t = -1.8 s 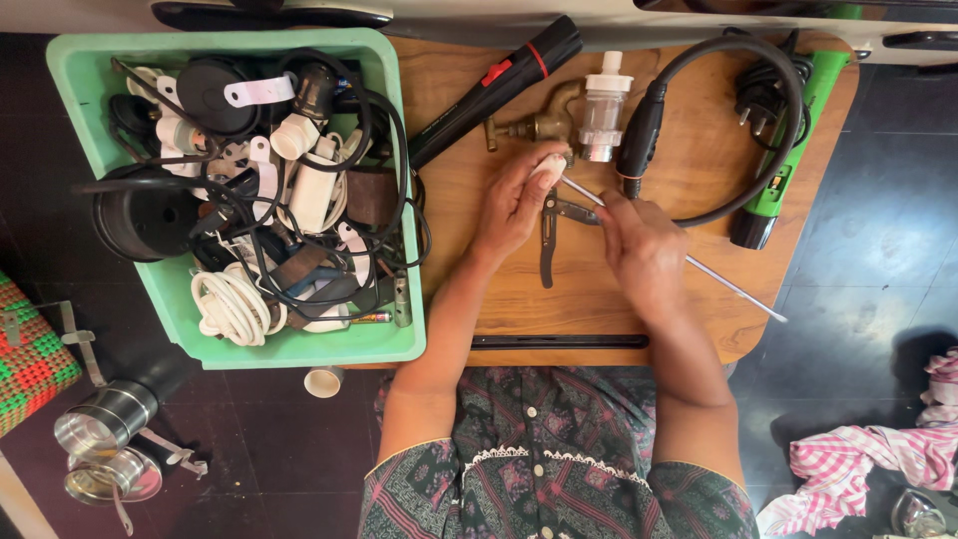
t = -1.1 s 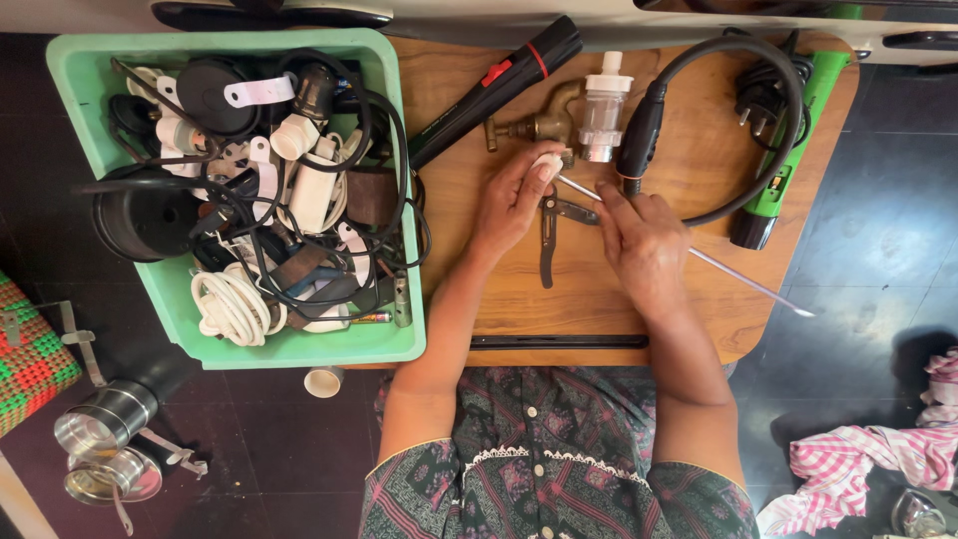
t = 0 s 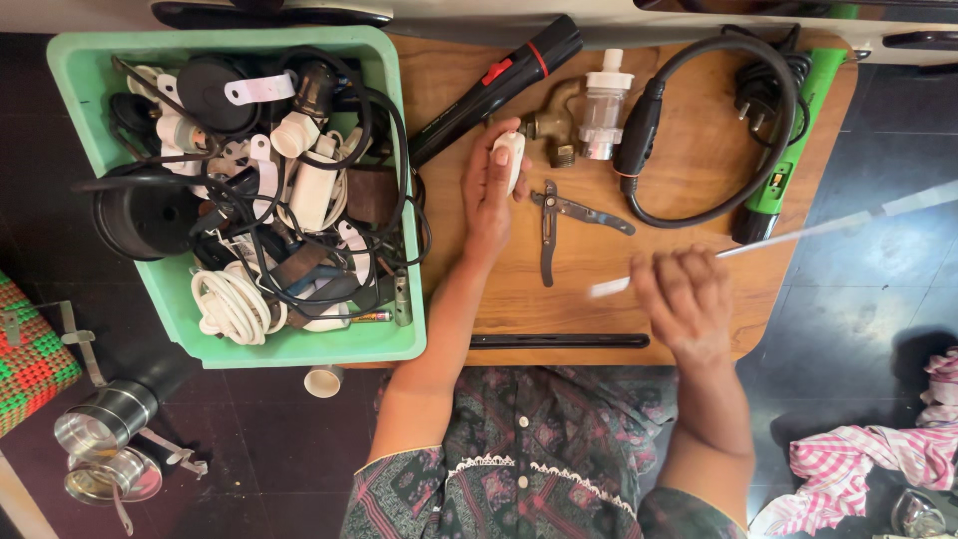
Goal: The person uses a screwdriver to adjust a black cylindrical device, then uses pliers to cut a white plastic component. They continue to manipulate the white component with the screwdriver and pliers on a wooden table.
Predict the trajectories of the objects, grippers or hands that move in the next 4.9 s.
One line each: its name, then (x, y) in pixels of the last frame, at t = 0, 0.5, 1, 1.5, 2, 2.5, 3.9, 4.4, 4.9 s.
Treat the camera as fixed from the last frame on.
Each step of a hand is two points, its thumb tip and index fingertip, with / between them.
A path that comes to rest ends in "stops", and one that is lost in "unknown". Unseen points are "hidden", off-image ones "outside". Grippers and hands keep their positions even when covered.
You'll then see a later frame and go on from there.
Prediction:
long thin metal screwdriver: (778, 240) (653, 205) (644, 165) (664, 131) (668, 138) stops
white plastic switch: (509, 159) (508, 162) (502, 159) (494, 170) (508, 166) hidden (501, 179) stops
left hand: (502, 152)/(515, 124) (503, 156)/(514, 131) (495, 153)/(504, 126) (464, 163)/(494, 126) (485, 161)/(508, 127) (532, 173)/(528, 158) (386, 169)/(362, 142) (363, 156)/(354, 144) (352, 135)/(328, 95)
right hand: (646, 267)/(636, 260) (601, 293)/(601, 293) (591, 231)/(576, 222) (577, 211)/(573, 189) (566, 226)/(569, 209) (601, 216)/(598, 206) (617, 208)/(618, 202) stops

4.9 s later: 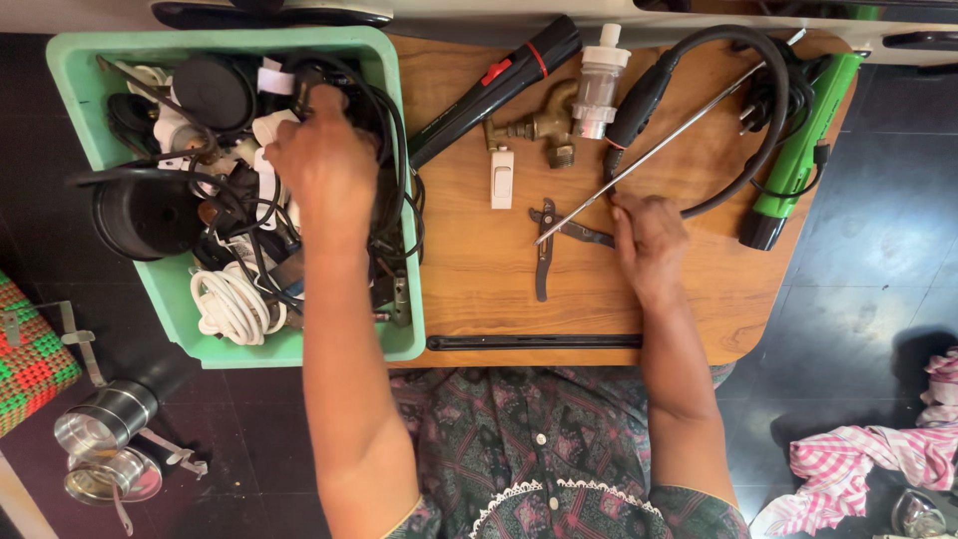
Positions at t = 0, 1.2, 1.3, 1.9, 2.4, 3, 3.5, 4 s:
dark metal cutting pliers: (551, 226) (669, 316) (678, 285) (613, 200) (584, 217) (574, 221) (568, 236) (580, 215)
black and cream cylindrical fitting: hidden (513, 162) (511, 161) (536, 148) (531, 198) (538, 194) (533, 193) (561, 176)
left hand: (353, 135)/(329, 94) (482, 156)/(514, 128) (480, 153)/(507, 135) (535, 160)/(522, 139) (503, 171)/(519, 176) (521, 187)/(523, 188) (512, 185)/(512, 174) (545, 170)/(546, 156)
right hand: (617, 206)/(618, 197) (708, 310)/(690, 304) (728, 288)/(709, 290) (669, 217)/(661, 215) (641, 215)/(637, 226) (612, 259)/(615, 255) (596, 279)/(600, 274) (609, 251)/(615, 248)

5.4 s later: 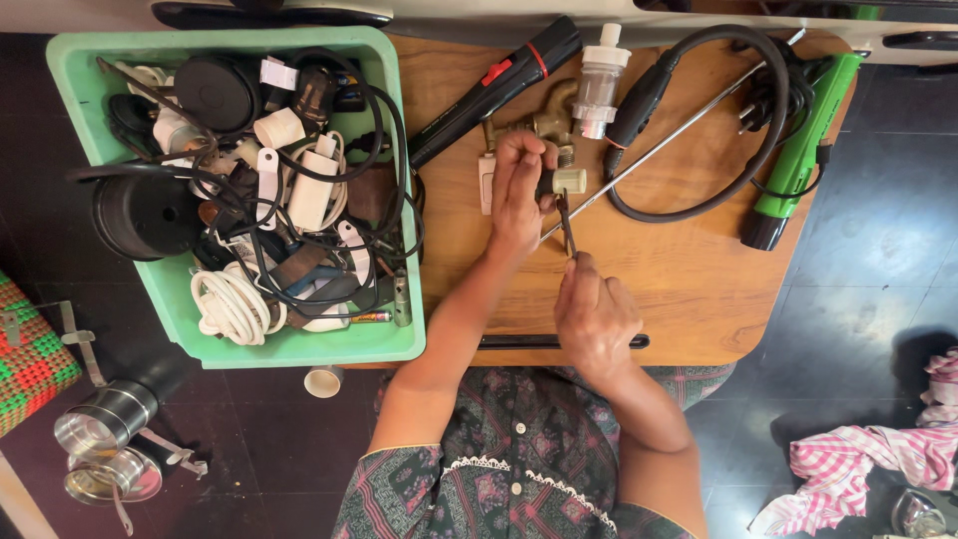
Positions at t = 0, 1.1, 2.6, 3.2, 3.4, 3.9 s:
dark metal cutting pliers: (566, 222) (601, 224) (646, 203) (636, 203) (629, 206) (619, 234)
black and cream cylindrical fitting: (560, 181) (573, 230) (538, 145) (552, 132) (557, 133) (575, 170)
left hand: (531, 155)/(536, 149) (596, 230)/(596, 219) (501, 132)/(558, 147) (508, 135)/(580, 151) (524, 139)/(572, 151) (568, 164)/(566, 145)
right hand: (573, 259)/(582, 252) (643, 279)/(628, 248) (681, 258)/(624, 241) (677, 253)/(617, 244) (673, 252)/(616, 247) (645, 280)/(610, 262)

